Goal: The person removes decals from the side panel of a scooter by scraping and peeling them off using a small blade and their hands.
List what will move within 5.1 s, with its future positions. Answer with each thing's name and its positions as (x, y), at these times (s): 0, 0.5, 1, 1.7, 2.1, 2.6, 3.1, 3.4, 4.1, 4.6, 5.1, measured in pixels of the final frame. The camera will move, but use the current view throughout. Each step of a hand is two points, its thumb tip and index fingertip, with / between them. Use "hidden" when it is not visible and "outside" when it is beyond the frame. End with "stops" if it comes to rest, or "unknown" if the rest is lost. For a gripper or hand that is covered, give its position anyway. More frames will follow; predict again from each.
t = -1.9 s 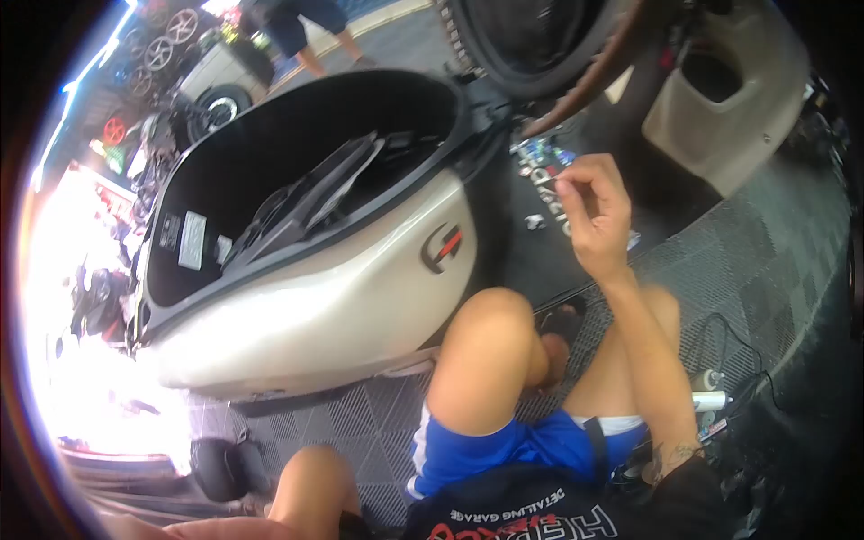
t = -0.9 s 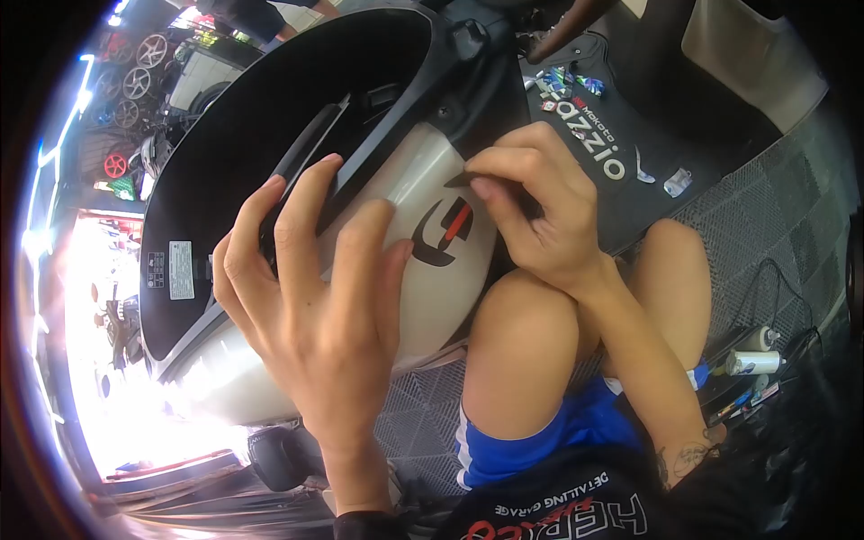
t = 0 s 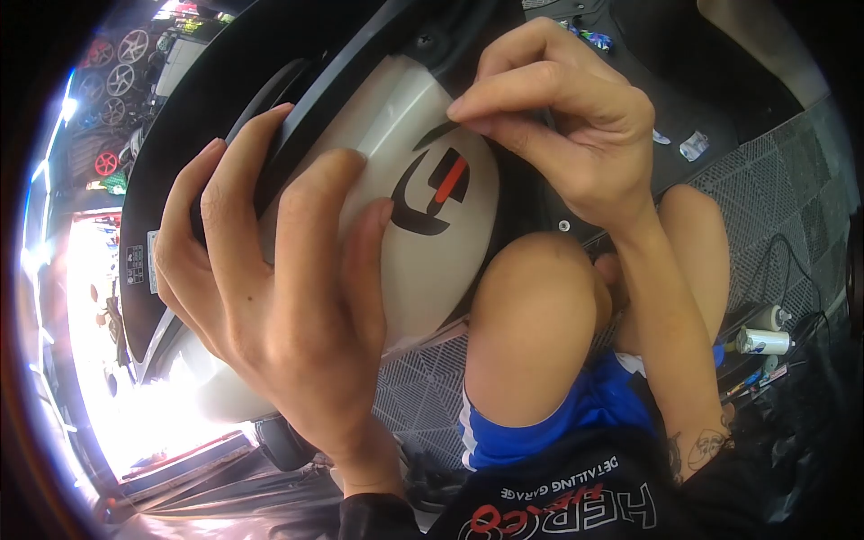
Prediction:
dark blade with yellow-green end: (443, 130) (443, 129) (460, 113) (507, 121) (487, 131) (438, 134) (445, 133) (446, 134) (458, 120) stops
left hand: (351, 203)/(331, 162) (308, 197)/(365, 133) (369, 204)/(408, 112) (343, 277)/(414, 107) (353, 255)/(384, 129) (356, 242)/(357, 94) (362, 213)/(362, 125) (374, 208)/(373, 121) (371, 214)/(407, 124) (361, 213)/(410, 121) (360, 216)/(394, 133)
right hand: (480, 127)/(458, 110) (477, 119)/(454, 101) (484, 118)/(471, 97) (460, 133)/(507, 79) (457, 140)/(498, 115) (477, 123)/(486, 105) (473, 130)/(482, 106) (472, 134)/(473, 110) (475, 119)/(477, 102) (474, 119)/(475, 105) (473, 123)/(474, 110)

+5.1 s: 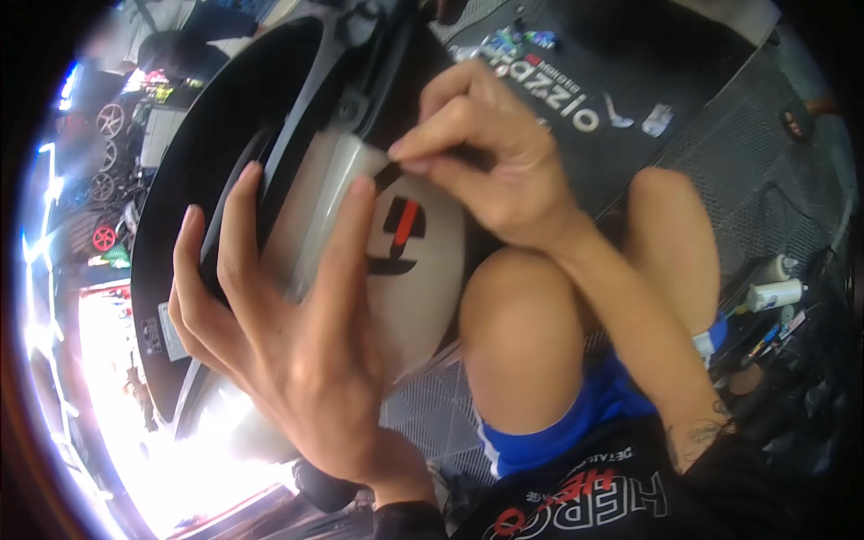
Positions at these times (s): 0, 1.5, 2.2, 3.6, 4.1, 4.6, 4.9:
left hand: (329, 273)/(340, 198) (333, 392)/(212, 287) (357, 371)/(246, 267) unknown
right hand: (412, 168)/(405, 158) (436, 317)/(423, 285) (438, 336)/(427, 295) (388, 320)/(368, 290) (384, 339)/(361, 311) (375, 356)/(372, 327) (514, 245)/(513, 230)

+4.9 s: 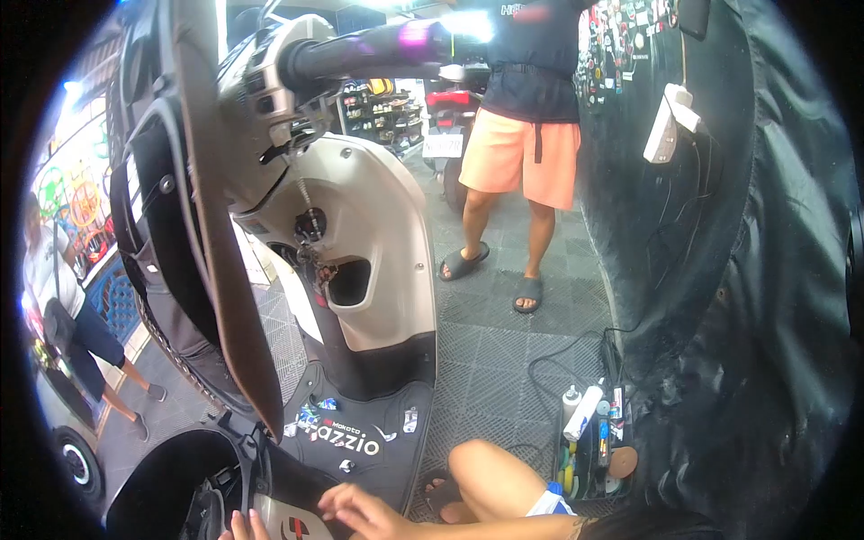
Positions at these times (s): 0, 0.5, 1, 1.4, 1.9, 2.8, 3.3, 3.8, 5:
dark blade with yellow-green end: hidden (394, 480) (405, 455) (397, 460) (391, 465) (393, 463) stops
left hand: outside/(254, 515) (285, 511)/(242, 511) (293, 511)/(241, 509) (284, 515)/(238, 506) (282, 515)/(237, 505) (284, 515)/(238, 505) (297, 523)/(238, 505) (274, 520)/(237, 505) (288, 527)/(239, 507)
right hand: (336, 515)/(334, 511) (387, 457)/(382, 460) (403, 435)/(398, 434) (393, 442)/(388, 441) (385, 449)/(379, 447) (386, 448)/(382, 448) stops

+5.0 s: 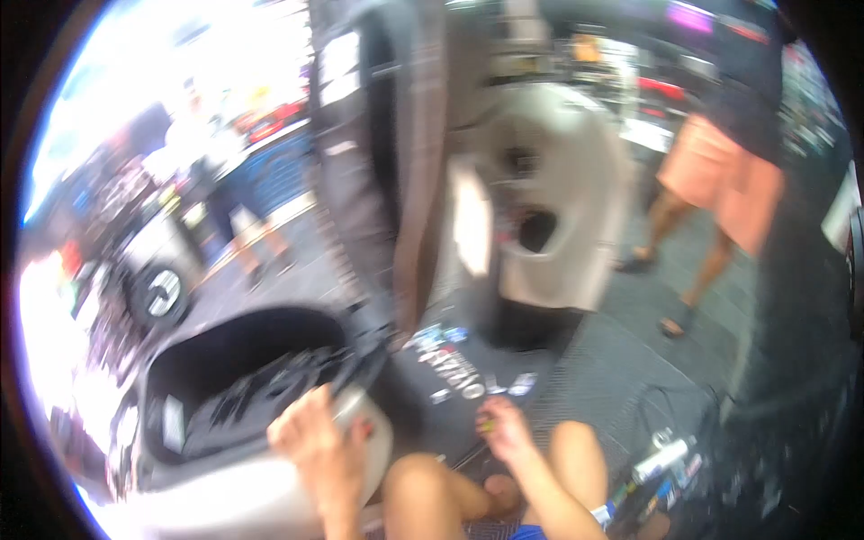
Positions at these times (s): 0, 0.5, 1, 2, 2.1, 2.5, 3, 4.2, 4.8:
dark blade with yellow-green end: (486, 423) (483, 427) (465, 432) (375, 417) (369, 414) stops
left hand: (356, 429)/(322, 392) (356, 427)/(321, 391) (352, 427)/(316, 393) outside outside (396, 505)/(371, 491) (365, 424)/(357, 400) (365, 421)/(357, 413) (367, 425)/(357, 408)
right hand: (486, 405)/(487, 401) (483, 409)/(482, 406) (463, 426)/(459, 423) (386, 414)/(384, 411) (378, 412)/(376, 409) (372, 408)/(370, 402) stops

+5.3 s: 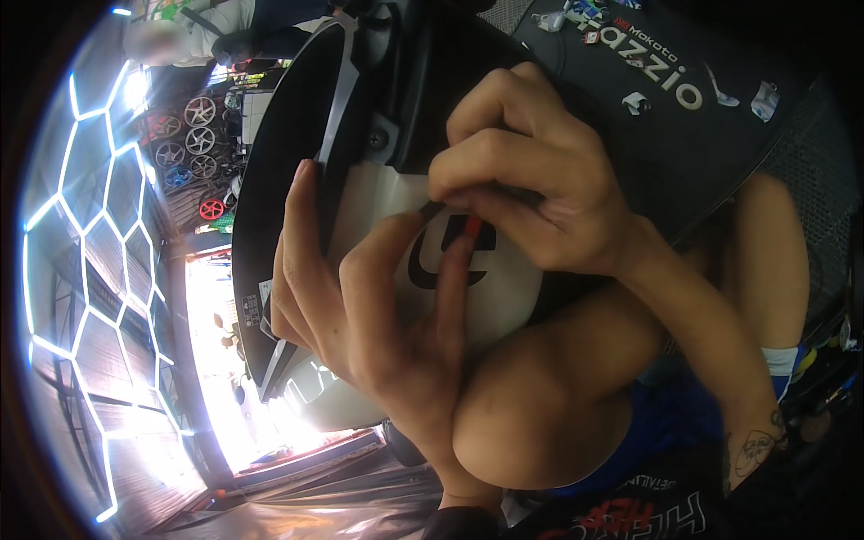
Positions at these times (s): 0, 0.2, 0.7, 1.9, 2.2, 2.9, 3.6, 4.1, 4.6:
dark blade with yellow-green end: (432, 209) (431, 209) (432, 209) (444, 226) (616, 237) hidden hidden hidden (317, 486)
left hand: (465, 232)/(407, 223) (457, 238)/(404, 225) (473, 232)/(405, 227) (475, 264)/(359, 250) (420, 304)/(376, 258) (415, 284)/(369, 236) (430, 297)/(325, 243) unknown
right hand: (453, 194)/(445, 189) (453, 193)/(446, 192) (459, 198)/(450, 191) (486, 216)/(482, 202) (651, 232)/(639, 213) unknown

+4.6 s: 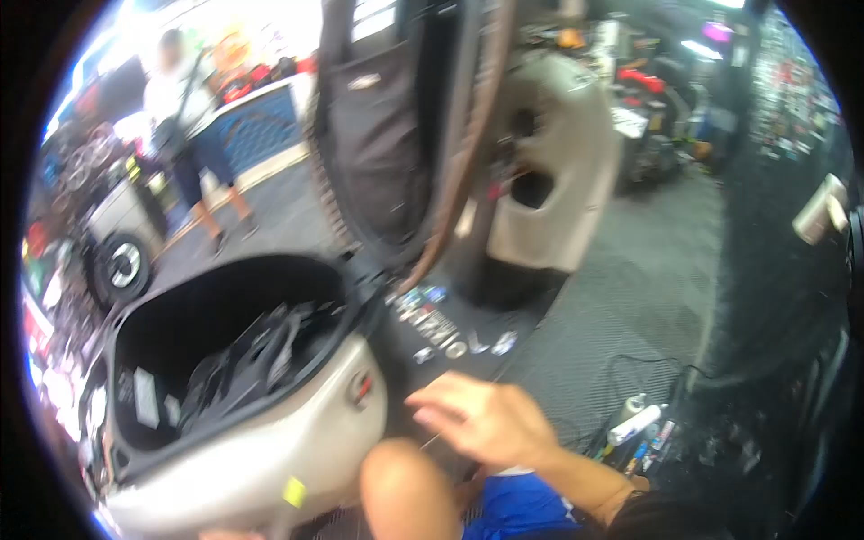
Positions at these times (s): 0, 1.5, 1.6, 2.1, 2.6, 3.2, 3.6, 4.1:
dark blade with yellow-green end: (285, 513) hidden hidden (115, 438) (130, 450) (412, 420) (406, 377) (639, 435)
left hand: outside/(252, 539) (108, 449)/(108, 453) (109, 449)/(107, 453) (109, 466)/(99, 449) (130, 480)/(121, 467) (377, 444)/(386, 424) (378, 385)/(358, 343) (382, 396)/(341, 342)
right hand: (422, 416)/(417, 402) (366, 384)/(366, 382) (367, 386)/(367, 382) (376, 381)/(384, 383) (381, 411)/(367, 374) (406, 432)/(392, 427) (412, 383)/(410, 379) (645, 445)/(646, 435)

